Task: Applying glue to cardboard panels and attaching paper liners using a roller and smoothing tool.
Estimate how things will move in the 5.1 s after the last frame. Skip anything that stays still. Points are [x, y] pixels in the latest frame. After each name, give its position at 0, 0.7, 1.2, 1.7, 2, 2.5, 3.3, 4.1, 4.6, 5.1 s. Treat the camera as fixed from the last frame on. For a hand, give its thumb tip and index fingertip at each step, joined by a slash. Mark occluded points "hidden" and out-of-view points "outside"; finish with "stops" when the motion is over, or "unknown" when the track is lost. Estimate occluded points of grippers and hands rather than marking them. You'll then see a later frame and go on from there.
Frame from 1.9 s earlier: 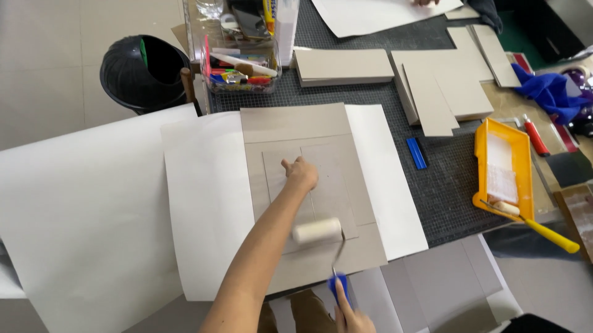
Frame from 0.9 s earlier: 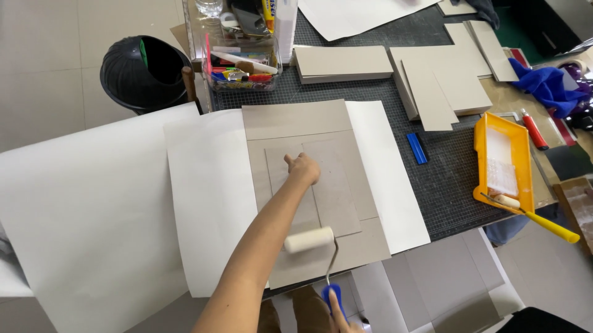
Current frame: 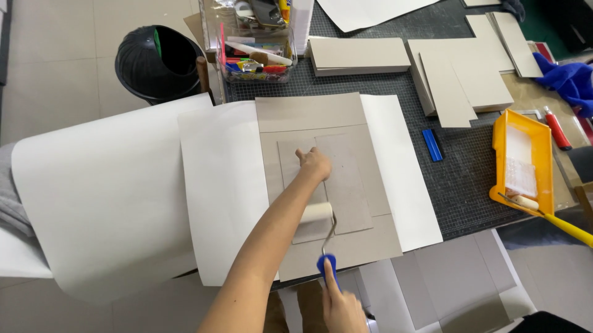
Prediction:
blue-handled glue roller: [325, 243] [318, 159] [352, 171] [465, 222] [537, 195] [516, 207] stops
narrow grey cardboard panel: [344, 183] [344, 183] [344, 183] [344, 183] [344, 183] [342, 188] [381, 195] [405, 197] [424, 203] [415, 184]
left hand: [315, 170]/[319, 172] [300, 249]/[306, 237] [299, 246]/[307, 233] [292, 247]/[306, 239] [290, 243]/[304, 239] [310, 243]/[319, 227] [357, 206]/[362, 211] [410, 206]/[435, 215] [370, 243]/[399, 186] [353, 180]/[397, 147]
right hand: [323, 290]/[329, 260] [322, 185]/[322, 165] [356, 205]/[357, 183] [502, 249]/[509, 233] [528, 203]/[535, 202] [373, 190]/[364, 190] [399, 196]/[390, 200] [413, 214]/[408, 220] [462, 223]/[454, 185] [432, 234]/[441, 195]

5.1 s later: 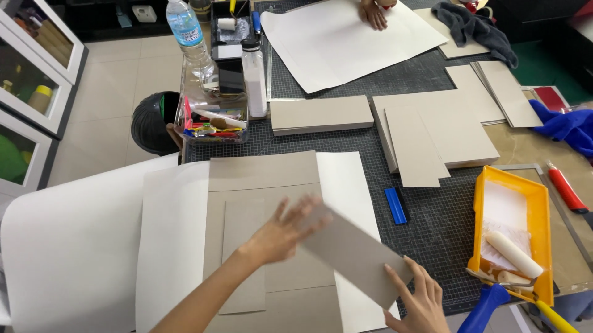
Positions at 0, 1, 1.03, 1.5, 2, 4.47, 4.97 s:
narrow grey cardboard panel: [353, 253] [347, 221] [347, 220] [346, 215] [344, 213] [315, 223] [315, 223]
narrow grey cardboard panel: [243, 242] [243, 242] [243, 242] [243, 242] [243, 242] [243, 242] [245, 257]
left hand: [286, 244]/[322, 213] [318, 203]/[324, 186] [318, 203]/[324, 186] [318, 202]/[323, 186] [317, 203]/[323, 187] [347, 207]/[359, 193] [216, 274]/[207, 255]
right hand: [383, 312]/[388, 266] [337, 281]/[363, 261] [338, 281]/[363, 261] [338, 284]/[363, 260] [344, 278]/[360, 260] [334, 241]/[352, 219] unknown

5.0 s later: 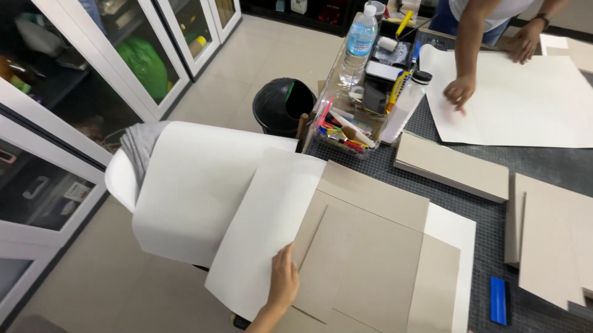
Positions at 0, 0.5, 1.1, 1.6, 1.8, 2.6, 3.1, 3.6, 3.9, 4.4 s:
narrow grey cardboard panel: [323, 263] [354, 267] [361, 272] [300, 296] [302, 291] [312, 229] stops
white paper sheet with glued cardboard panels: [348, 266] [372, 268] [382, 260] stops
left hand: [292, 263]/[292, 243] [322, 267]/[324, 252] [326, 261]/[349, 278] [272, 307]/[300, 274] [289, 279]/[306, 294] [324, 258]/[310, 225] stops

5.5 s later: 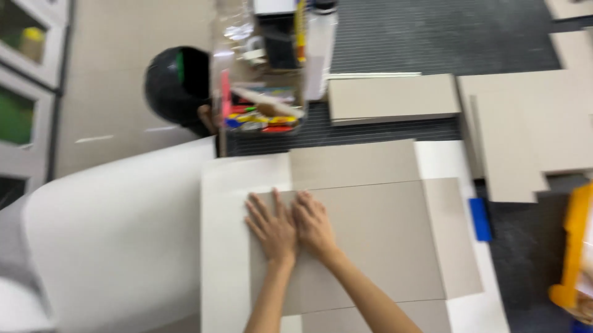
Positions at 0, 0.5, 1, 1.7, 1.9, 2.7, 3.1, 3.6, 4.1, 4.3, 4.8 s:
narrow grey cardboard panel: [452, 237] [452, 237] [452, 241] [458, 240] [455, 239] [450, 238] [450, 237] [450, 234] [449, 235] [448, 234] [476, 250]
narrow grey cardboard panel: [276, 253] [268, 243] [270, 244] [273, 250] [275, 252] [279, 257] [274, 255] [276, 254] [278, 263] [276, 265] [282, 299]
white paper sheet with glued cardboard panels: [357, 248] [357, 248] [355, 246] [359, 250] [357, 247] [356, 248] [363, 250] [367, 249] [366, 258] [361, 258] [384, 296]
blue plastic squeegee: [481, 219] [476, 210] [509, 241] stops
left hand: [287, 212]/[275, 192] [290, 197]/[274, 177] [290, 193]/[275, 175] [292, 191]/[270, 176] [292, 192]/[272, 178] [293, 193]/[271, 180] [293, 205]/[267, 191] [293, 260]/[270, 245] [309, 306]/[297, 286] outside outside
right hand: [296, 218]/[293, 204] [473, 223]/[477, 208] [471, 234]/[481, 220] [428, 185]/[440, 174] [426, 185]/[439, 176] [439, 236]/[474, 244] [436, 234]/[474, 240] [441, 234]/[472, 236] [485, 276]/[505, 277] [488, 306]/[496, 308] outside

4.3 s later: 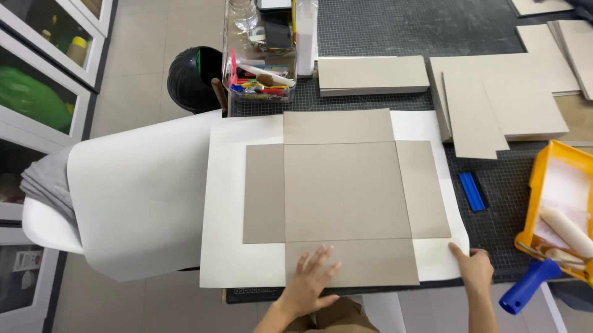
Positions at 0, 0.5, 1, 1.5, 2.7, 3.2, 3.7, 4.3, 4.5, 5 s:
narrow grey cardboard panel: [422, 189] [440, 193] hidden hidden hidden hidden hidden hidden hidden hidden
white paper sheet with glued cardboard panels: [337, 193] [348, 208] [394, 264] [307, 193] [332, 168] stops
blue plastic squeegee: [473, 191] [473, 191] [473, 191] [473, 193] [459, 192] [383, 135] [383, 136] [390, 152] [409, 232] [416, 225]
left hand: [337, 296]/[338, 262] [337, 280]/[349, 274] [367, 249]/[388, 236] [317, 95]/[320, 66] [383, 186]/[377, 163] stops
right hand: [453, 245]/[463, 251] [487, 269]/[507, 250] [581, 260]/[531, 241] [480, 206]/[485, 205] [454, 195]/[463, 184] [380, 142]/[383, 133] [385, 146]/[383, 133] [396, 158]/[389, 147] [408, 225]/[401, 215] [414, 223]/[408, 209]

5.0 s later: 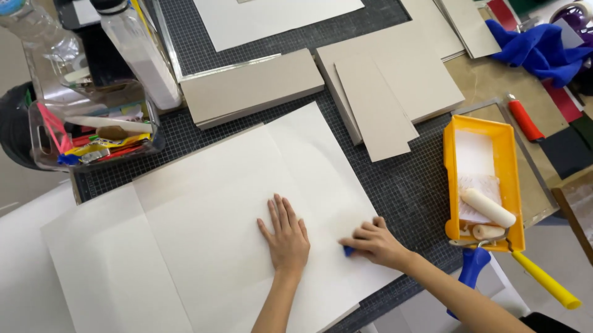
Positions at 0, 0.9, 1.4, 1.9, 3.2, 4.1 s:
blue plastic squeegee: [349, 249] [309, 147] [296, 126] [340, 124] [337, 132] [408, 250]
right hand: [346, 247]/[336, 235] [311, 164]/[308, 154] [305, 149]/[298, 128] [329, 152]/[332, 131] [329, 152]/[321, 139] [383, 257]/[384, 239]

